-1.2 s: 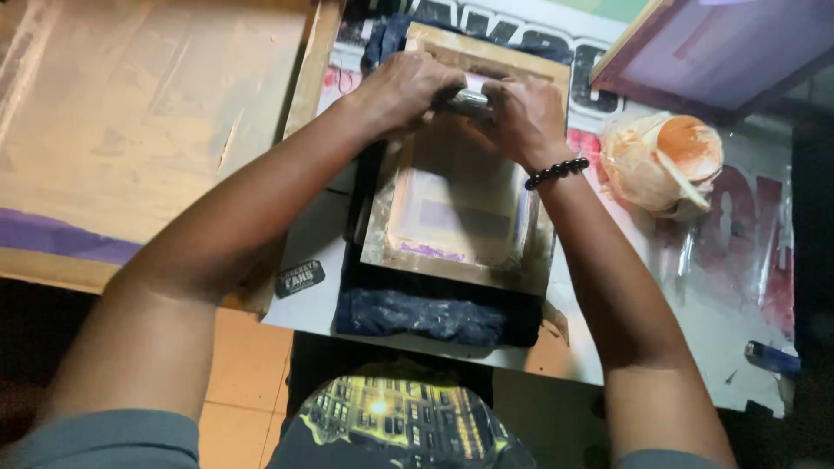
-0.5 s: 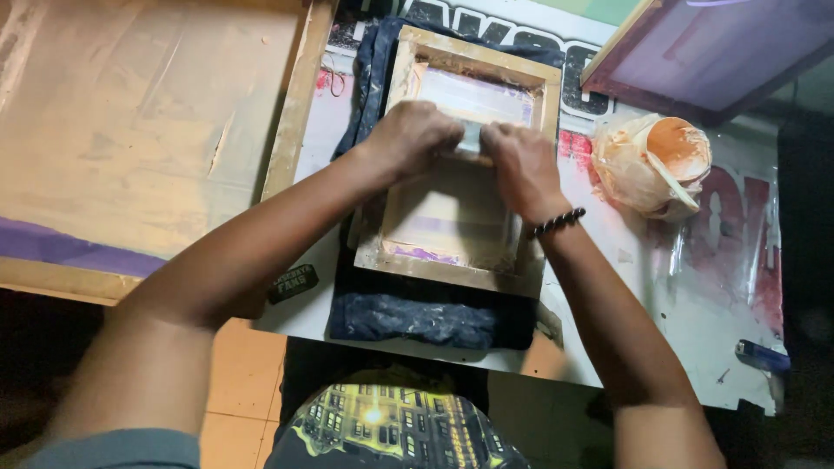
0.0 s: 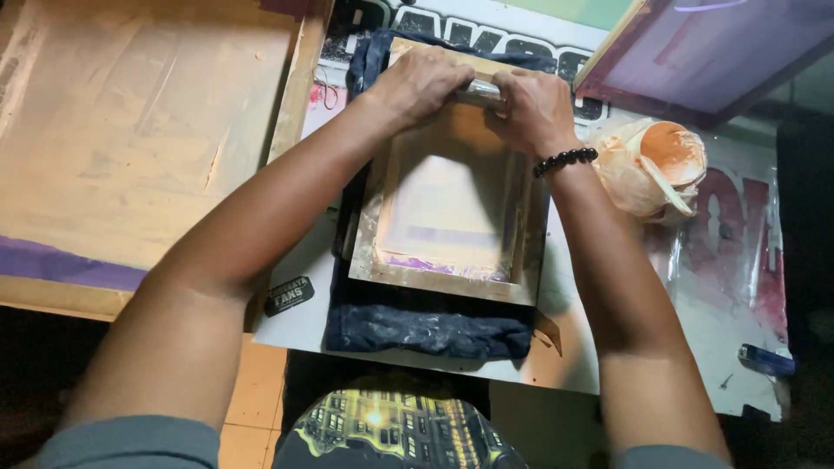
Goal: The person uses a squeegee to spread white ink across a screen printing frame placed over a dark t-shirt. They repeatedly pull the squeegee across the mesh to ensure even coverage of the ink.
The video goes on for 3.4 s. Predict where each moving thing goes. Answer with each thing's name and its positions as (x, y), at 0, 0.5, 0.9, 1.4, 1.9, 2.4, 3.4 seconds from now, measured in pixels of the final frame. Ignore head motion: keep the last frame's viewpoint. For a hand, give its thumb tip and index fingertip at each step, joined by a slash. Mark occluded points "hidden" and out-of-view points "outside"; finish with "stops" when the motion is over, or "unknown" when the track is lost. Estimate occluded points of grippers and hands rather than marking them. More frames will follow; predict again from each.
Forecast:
metal-handled squeegee: (481, 92) (467, 231) (465, 87) (452, 228) (465, 151) (480, 96) (450, 106)
left hand: (442, 90)/(462, 85) (423, 226)/(442, 212) (422, 102)/(444, 79) (417, 226)/(423, 221) (432, 151)/(438, 159) (434, 91)/(460, 88) (397, 108)/(430, 93)
right hand: (485, 113)/(497, 98) (487, 233)/(491, 230) (469, 112)/(489, 102) (465, 237)/(472, 225) (485, 157)/(483, 149) (502, 115)/(502, 99) (458, 123)/(469, 103)

